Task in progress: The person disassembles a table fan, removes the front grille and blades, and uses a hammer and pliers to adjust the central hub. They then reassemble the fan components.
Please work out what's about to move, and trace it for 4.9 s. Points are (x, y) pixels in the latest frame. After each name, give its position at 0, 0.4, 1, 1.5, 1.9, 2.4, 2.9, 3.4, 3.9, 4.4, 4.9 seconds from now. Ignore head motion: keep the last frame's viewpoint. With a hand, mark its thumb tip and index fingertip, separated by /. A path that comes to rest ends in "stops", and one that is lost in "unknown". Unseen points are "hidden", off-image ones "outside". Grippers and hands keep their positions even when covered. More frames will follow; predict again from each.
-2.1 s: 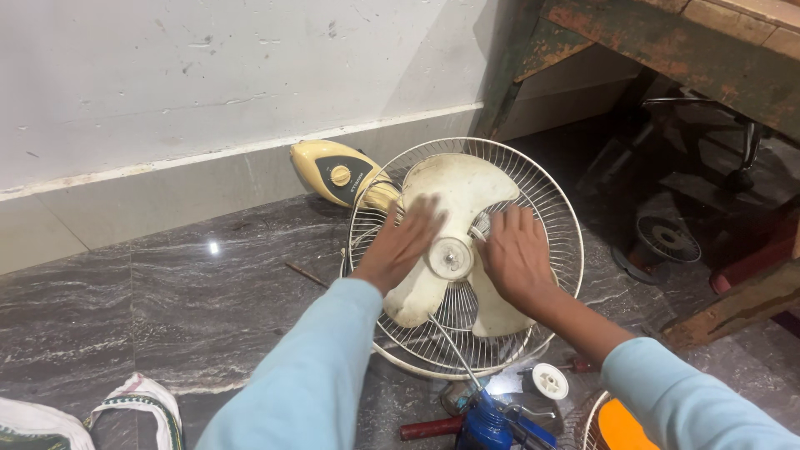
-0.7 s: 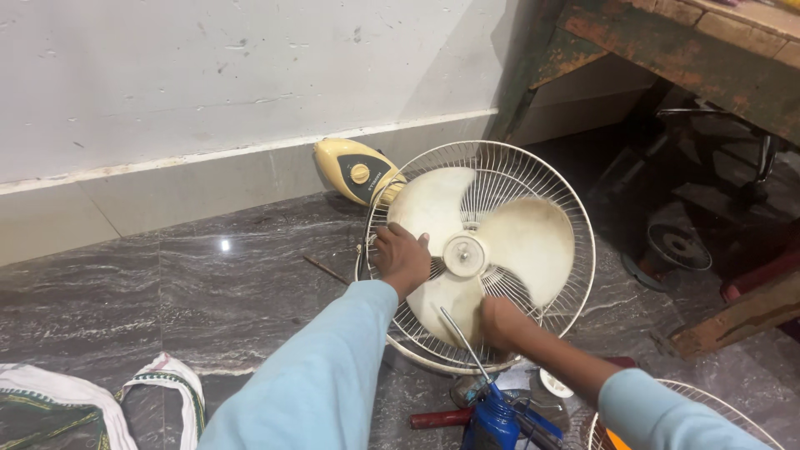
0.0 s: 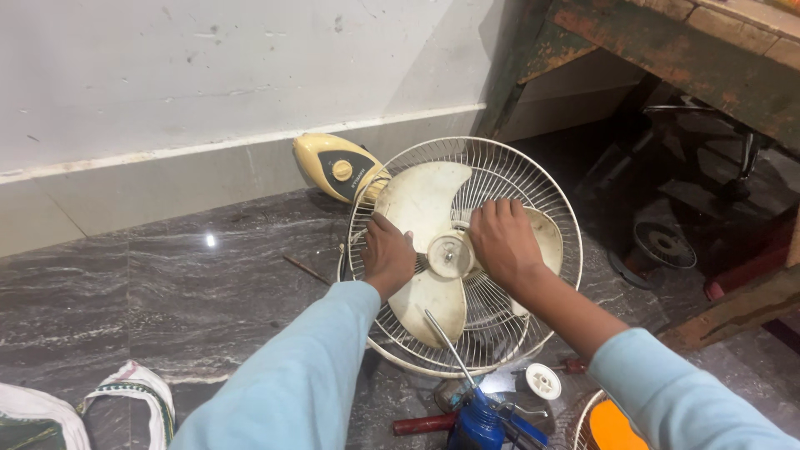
cream table fan with white blades: hidden (451, 257) (559, 250) hidden hidden hidden hidden hidden hidden hidden hidden
left hand: (412, 234)/(376, 211) (429, 235)/(409, 203) (427, 252)/(443, 230) (493, 68)/(491, 68) outside outside outside outside outside outside outside
right hand: (485, 235)/(491, 229) (476, 296)/(478, 298) (475, 225)/(467, 200) (484, 123)/(480, 133) outside outside outside outside outside outside outside

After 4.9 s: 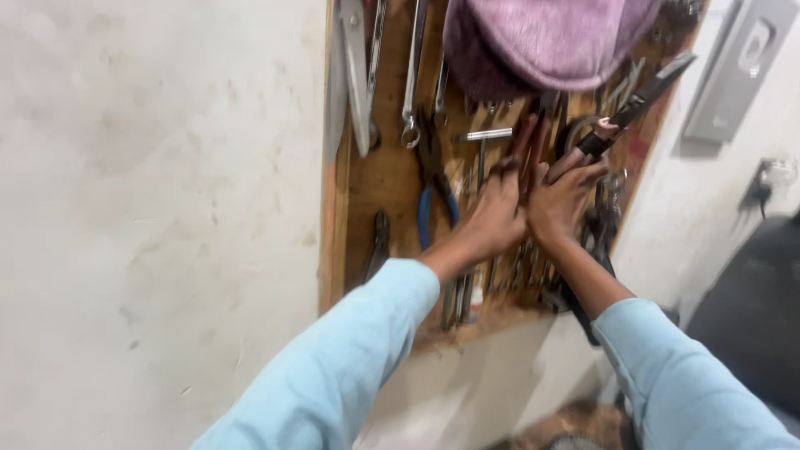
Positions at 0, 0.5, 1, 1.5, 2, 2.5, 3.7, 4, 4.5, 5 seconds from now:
pliers with pink and black handles: (608, 127) (550, 298) outside outside outside outside outside outside outside outside
left hand: (527, 205)/(525, 153) (550, 326)/(543, 243) outside/(466, 391) outside outside outside outside outside outside outside
right hand: (543, 167)/(603, 159) (539, 319)/(595, 310) outside outside outside outside outside outside outside outside

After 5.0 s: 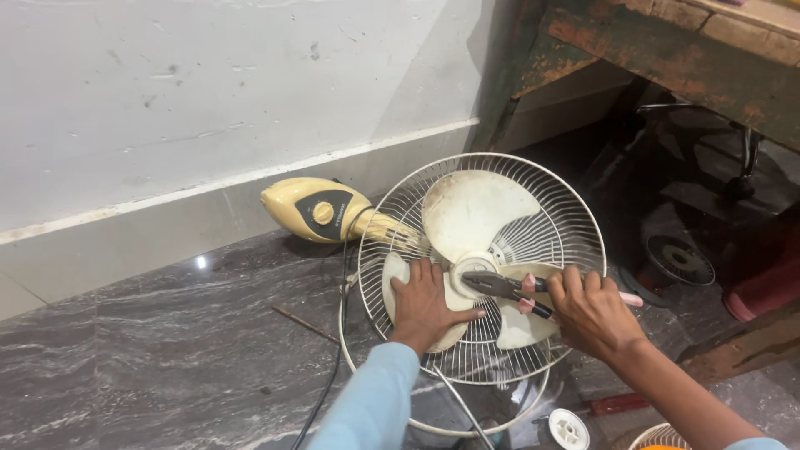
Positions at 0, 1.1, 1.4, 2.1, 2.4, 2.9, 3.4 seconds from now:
pliers with pink and black handles: (529, 292) (520, 304) (518, 301) (514, 300) (516, 296) stops
left hand: (483, 321)/(433, 271) (490, 319)/(437, 296) (477, 324)/(443, 298) (441, 282)/(470, 233) (439, 278)/(464, 236) (441, 281)/(462, 238) (449, 285)/(465, 241)
right hand: (567, 318)/(567, 285) (544, 340)/(552, 299) (538, 337)/(550, 301) (533, 337)/(539, 297) (540, 332)/(545, 292) (538, 331)/(547, 294) (546, 327)/(549, 289)

